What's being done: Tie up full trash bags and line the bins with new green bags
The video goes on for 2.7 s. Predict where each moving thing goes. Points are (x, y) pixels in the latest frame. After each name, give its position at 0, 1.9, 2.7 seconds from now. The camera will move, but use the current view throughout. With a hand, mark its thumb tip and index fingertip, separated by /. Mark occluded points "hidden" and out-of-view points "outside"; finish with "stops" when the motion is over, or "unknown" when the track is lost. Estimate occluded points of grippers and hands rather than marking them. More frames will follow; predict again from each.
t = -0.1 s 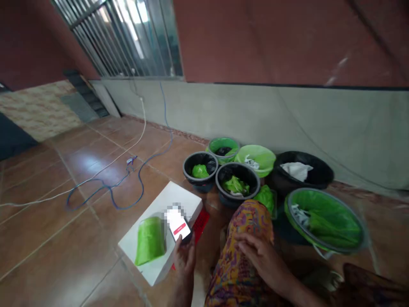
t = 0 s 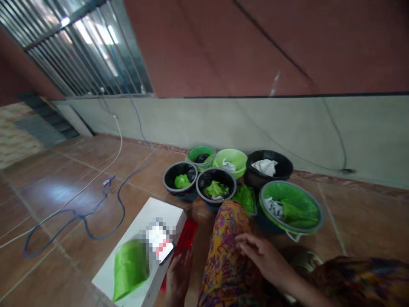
grey bin rim ring: (291, 206) (297, 198) (274, 163)
left hand: (182, 256)/(179, 251) (266, 189)/(265, 189) (265, 185)/(253, 180)
right hand: (241, 243)/(233, 242) (321, 192)/(326, 196) (288, 174)/(288, 175)

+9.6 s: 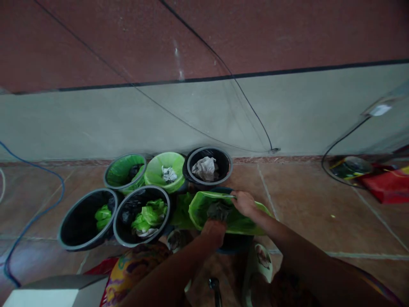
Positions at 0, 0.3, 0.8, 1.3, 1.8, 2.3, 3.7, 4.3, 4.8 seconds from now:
green drawstring bag with trash: (228, 214) (227, 214) (228, 211) (232, 213) (225, 216) (227, 218) (228, 225) (225, 219) (229, 222)
left hand: (221, 235)/(225, 232) (222, 233)/(227, 230) (224, 219)/(228, 220) (220, 201)/(223, 204) (214, 188)/(219, 194) (222, 209)/(225, 204) (235, 219)/(238, 224) (224, 202)/(226, 208) (224, 212)/(231, 207)
right hand: (232, 199)/(230, 199) (234, 189)/(232, 191) (234, 183)/(234, 186) (245, 176)/(243, 180) (230, 196)/(227, 183) (219, 200)/(224, 209) (226, 191)/(221, 185) (232, 213)/(238, 220) (234, 206)/(219, 201)

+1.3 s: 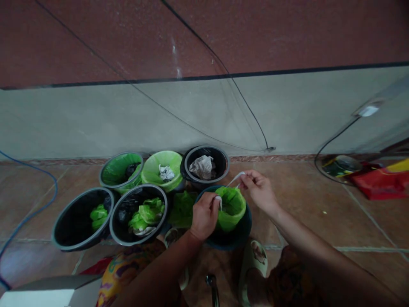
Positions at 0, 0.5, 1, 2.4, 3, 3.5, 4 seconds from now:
green drawstring bag with trash: (229, 210) (222, 212) (225, 215) (225, 222) (222, 217) (226, 219) (227, 219)
left hand: (217, 198)/(220, 201) (212, 185)/(217, 191) (219, 207)/(222, 202) (232, 216)/(235, 221) (221, 199)/(223, 205) (222, 209)/(229, 204) (220, 204)/(219, 207)
right hand: (242, 174)/(240, 178) (227, 193)/(225, 181) (217, 198)/(221, 207) (223, 188)/(219, 182) (229, 211)/(235, 217) (231, 204)/(216, 198) (224, 208)/(219, 209)

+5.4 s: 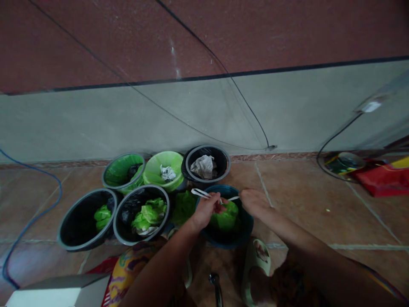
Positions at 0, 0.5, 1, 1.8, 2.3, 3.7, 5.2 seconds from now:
green drawstring bag with trash: (224, 217) (227, 219) (228, 219) (225, 221) (227, 221) (225, 221) (269, 173)
left hand: (222, 194)/(219, 203) (230, 206)/(231, 207) (226, 203)/(225, 204) (223, 207)/(224, 205) (221, 205)/(223, 205) (220, 215)/(222, 215) (253, 149)/(255, 151)
right hand: (242, 197)/(241, 203) (225, 192)/(225, 202) (229, 202)/(226, 206) (234, 207)/(228, 207) (226, 203)/(223, 208) (227, 222)/(222, 212) unknown

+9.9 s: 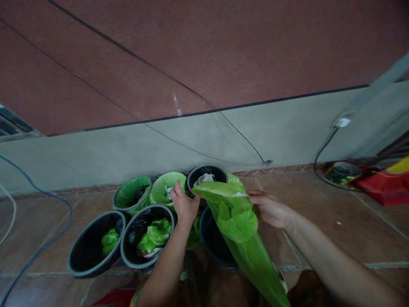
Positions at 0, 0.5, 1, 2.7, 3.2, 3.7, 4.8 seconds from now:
empty green trash bag: (240, 229) (245, 226) (229, 242) (210, 224) (217, 216) (222, 208) (216, 212)
left hand: (196, 192)/(178, 180) (185, 191)/(188, 190) (207, 193)/(211, 190) (210, 192)/(210, 194) unknown

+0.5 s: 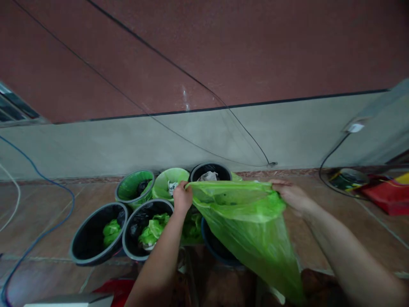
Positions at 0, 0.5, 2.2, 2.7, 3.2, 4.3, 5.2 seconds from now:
empty green trash bag: (249, 226) (234, 241) (215, 222) (222, 214) (229, 207) (222, 211) (236, 208)
left hand: (189, 187)/(192, 186) (213, 191)/(217, 189) (217, 190)/(216, 192) unknown

